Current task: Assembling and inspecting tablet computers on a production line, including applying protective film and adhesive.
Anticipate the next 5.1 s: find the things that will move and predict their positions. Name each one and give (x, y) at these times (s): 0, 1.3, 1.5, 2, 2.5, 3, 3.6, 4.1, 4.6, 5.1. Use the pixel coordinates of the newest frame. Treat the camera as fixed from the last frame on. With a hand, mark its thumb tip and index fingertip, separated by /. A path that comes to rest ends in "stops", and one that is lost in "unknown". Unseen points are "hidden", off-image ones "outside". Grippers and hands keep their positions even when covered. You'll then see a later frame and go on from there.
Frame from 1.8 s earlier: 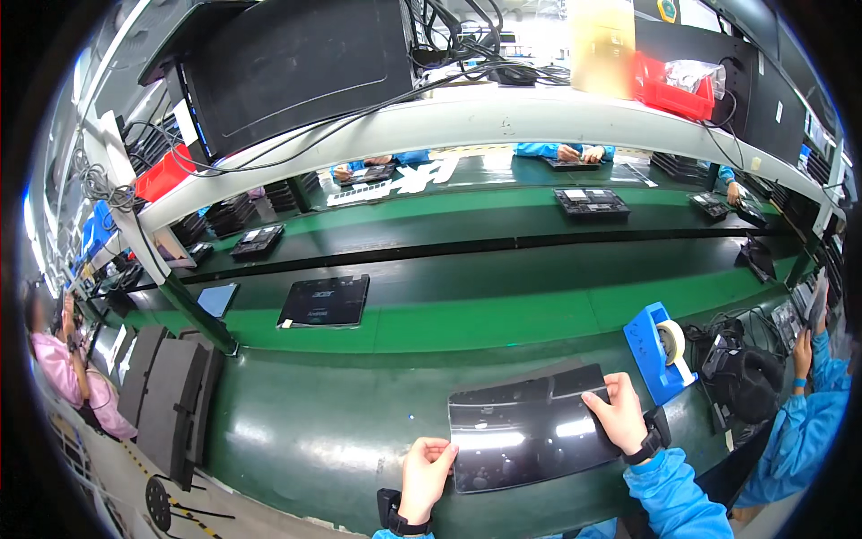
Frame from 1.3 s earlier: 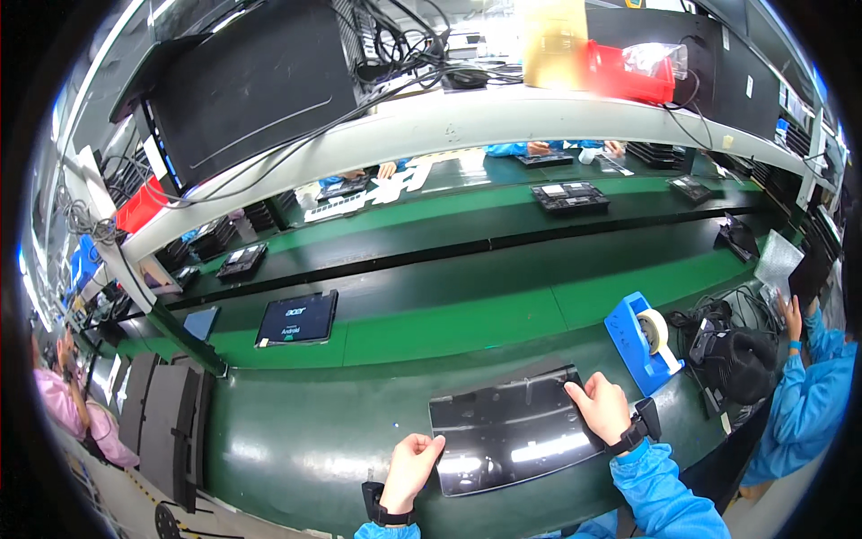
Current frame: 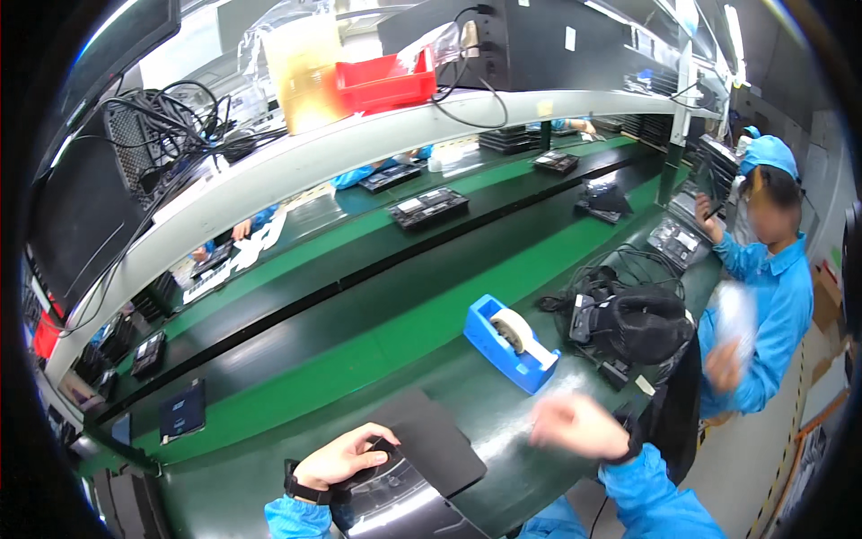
black Acer tablet: (397, 509) (413, 520) (414, 520) (409, 527) (408, 488) (420, 481) (415, 492) (410, 492) (463, 437) (396, 451)
piece of beige tape: hidden (532, 448) outside outside (477, 440) (472, 424) (465, 440) (459, 440) (422, 379) (314, 443)
left hand: (389, 458)/(396, 443) (399, 455)/(407, 440) (406, 456)/(413, 442) (396, 460)/(402, 446) (333, 452)/(320, 433) (339, 477)/(335, 464) (336, 489)/(329, 476) (332, 488)/(327, 475) (349, 502)/(381, 488) (382, 493)/(376, 477)
right hand: (544, 438)/(539, 435) (540, 445)/(539, 433) outside/(484, 504) (510, 518)/(514, 522) (501, 459)/(491, 471) (494, 431)/(487, 428) (466, 440)/(458, 428) (476, 447)/(467, 438) (513, 408)/(500, 391) (552, 347)/(559, 346)

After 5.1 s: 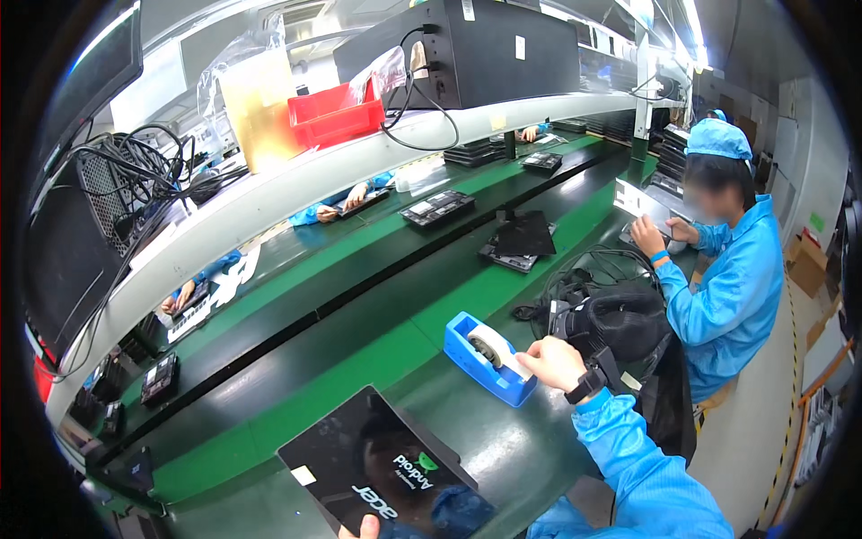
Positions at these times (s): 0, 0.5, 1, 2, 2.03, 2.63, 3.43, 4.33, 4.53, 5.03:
black Acer tablet: (384, 474) (384, 474) (384, 480) (365, 479) (364, 479) (354, 458) (282, 400) (224, 429) stops
black Acer tablet: (519, 240) (519, 240) (519, 240) (519, 240) (519, 240) (519, 240) (519, 240) (463, 268) (465, 266) (458, 256)
piece of beige tape: (303, 474) (305, 477) (302, 473) (297, 476) (297, 477) (304, 393) (296, 366) (251, 391) stops
piece of beige tape: hidden (528, 369) (548, 399) (459, 473) (458, 473) (425, 494) (264, 440) (223, 462) stops
left hand: (375, 516)/(368, 501) (369, 519)/(360, 503) (365, 517)/(355, 501) (361, 513)/(351, 499) (360, 513)/(351, 499) outside/(323, 503) (240, 412)/(251, 411) (415, 304)/(413, 315) (416, 301)/(413, 304) (397, 294)/(396, 298)
right hand: (525, 356)/(534, 355) (533, 375)/(534, 380) (537, 401)/(536, 394) (450, 481)/(449, 474) (447, 480)/(446, 475) (413, 495)/(401, 496) (572, 438)/(563, 437) (573, 428)/(567, 426) stops

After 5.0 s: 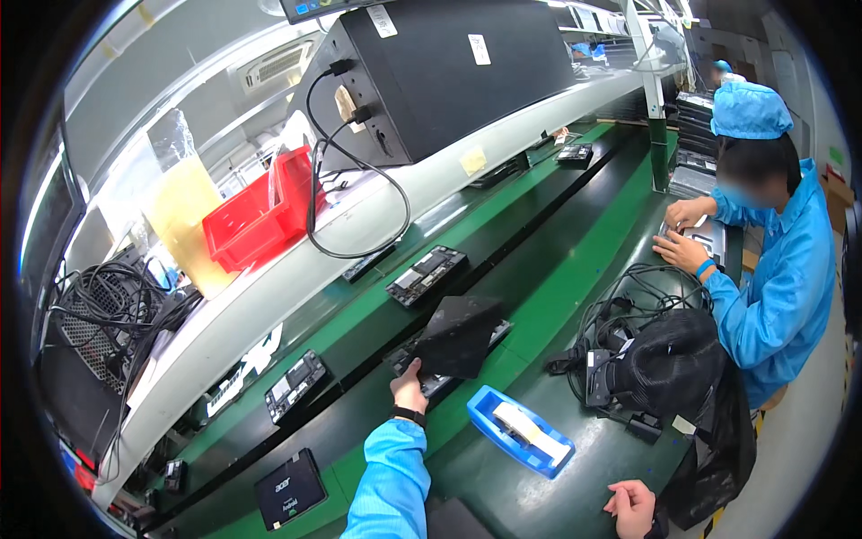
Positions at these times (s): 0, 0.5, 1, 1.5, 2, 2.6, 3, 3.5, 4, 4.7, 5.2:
black Acer tablet: (454, 344) (295, 469) outside outside outside outside outside outside outside outside outside
left hand: (417, 359)/(418, 363) (301, 446)/(310, 447) outside outside outside outside outside outside outside outside outside
right hand: (620, 491)/(612, 488) (615, 485)/(607, 488) (507, 509)/(492, 510) (511, 523)/(514, 529) (491, 531)/(497, 535) outside (491, 533)/(515, 525) (492, 528)/(513, 524) outside (471, 534)/(460, 536) outside

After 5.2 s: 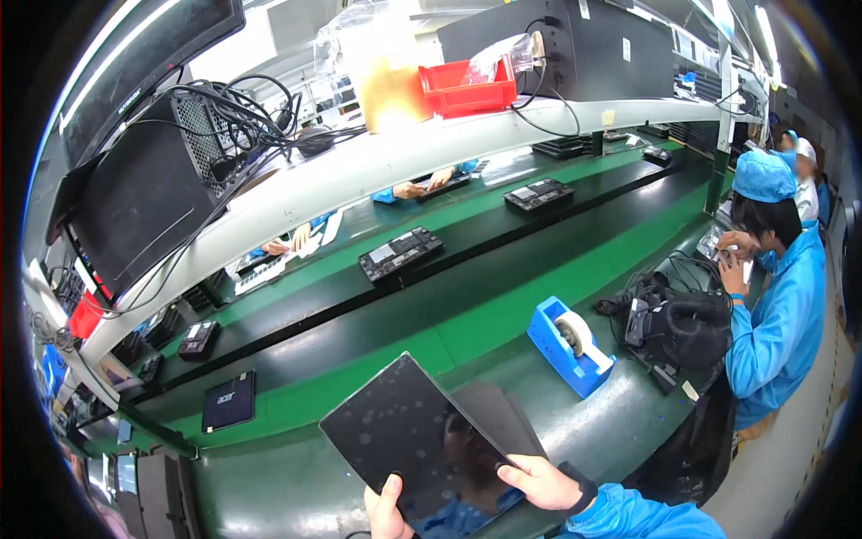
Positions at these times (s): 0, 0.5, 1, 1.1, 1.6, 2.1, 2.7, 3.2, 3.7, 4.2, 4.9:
black Acer tablet: (420, 447) (416, 440) (422, 444) (421, 443) (424, 444) (440, 439) (424, 440) (413, 434) (409, 427) (505, 448) (442, 436)
piece of beige tape: hidden hidden (604, 345) (599, 351) (601, 367) (549, 467) (515, 460) (504, 450) (504, 421) (528, 364) (353, 411)
left hand: (399, 476)/(394, 456) (400, 484)/(386, 462) (402, 487)/(392, 467) (402, 486)/(391, 466) (402, 488)/(391, 467) (419, 479)/(407, 456) (411, 477)/(400, 456) (411, 478)/(391, 461) (417, 477)/(394, 458) (339, 496)/(358, 466) (421, 500)/(419, 480)
right hand: (499, 472)/(490, 475) (601, 346)/(606, 348) (616, 343)/(616, 357) (612, 355)/(610, 366) (609, 377)/(607, 379) (547, 472)/(534, 428) (536, 449)/(535, 440) (509, 453)/(507, 442) (506, 447)/(487, 436) (577, 406)/(562, 401) (595, 354)/(602, 360)

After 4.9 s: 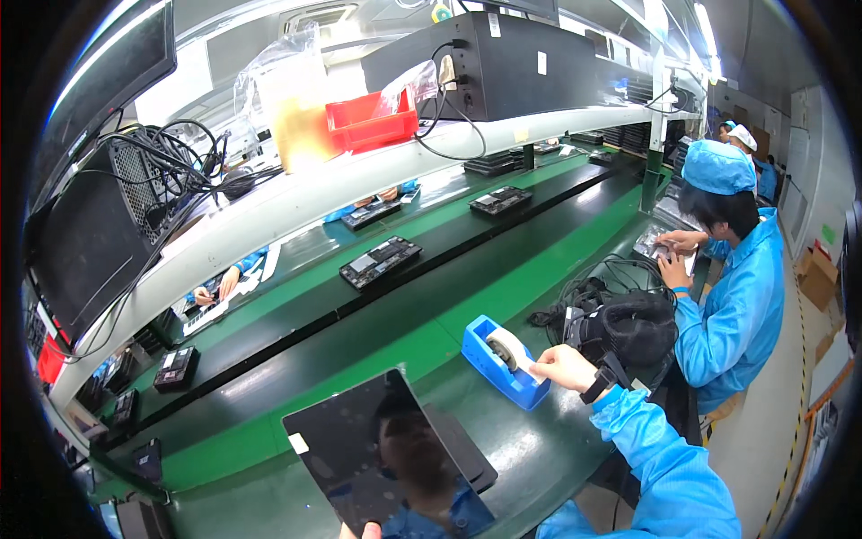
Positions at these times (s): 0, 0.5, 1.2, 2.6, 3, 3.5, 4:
black Acer tablet: (387, 461) (379, 460) (390, 456) (380, 443) (399, 427) (430, 434) (453, 462)
piece of beige tape: (298, 443) (297, 441) (303, 432) (292, 432) (315, 395) (356, 414) (397, 412)
piece of beige tape: hidden (543, 360) (549, 405) hidden hidden hidden (512, 521)
left hand: (376, 523)/(371, 505) (365, 518)/(359, 500) (370, 515)/(368, 498) (374, 503)/(370, 488) (384, 505)/(394, 487) (418, 510)/(420, 487) (389, 457)/(400, 447)
right hand: (533, 368)/(542, 372) (557, 358)/(556, 369) (547, 406)/(550, 403) (461, 466)/(452, 482) (479, 461)/(473, 476) (508, 449)/(505, 464) (497, 478)/(486, 476)

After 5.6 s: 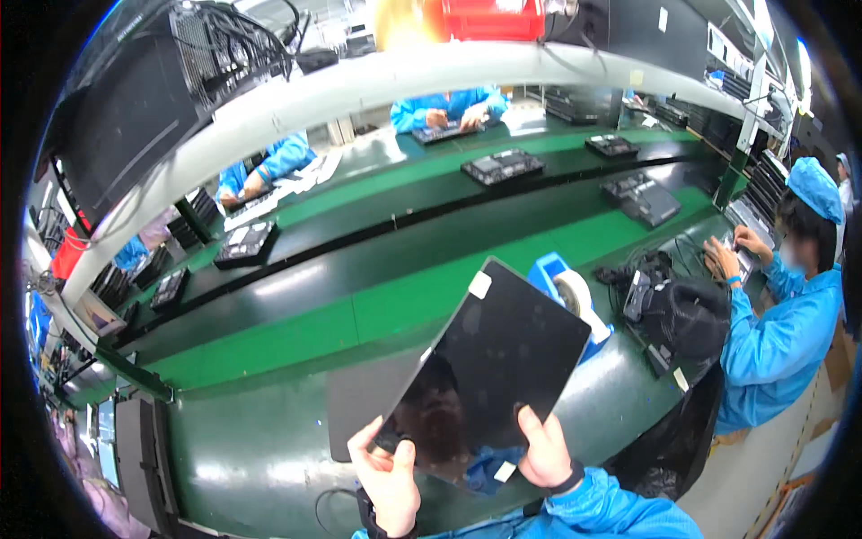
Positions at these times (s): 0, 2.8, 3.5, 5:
black Acer tablet: (482, 375) hidden hidden (339, 301)
piece of beige tape: (480, 284) hidden hidden (357, 260)
piece of beige tape: (505, 472) hidden hidden (311, 342)

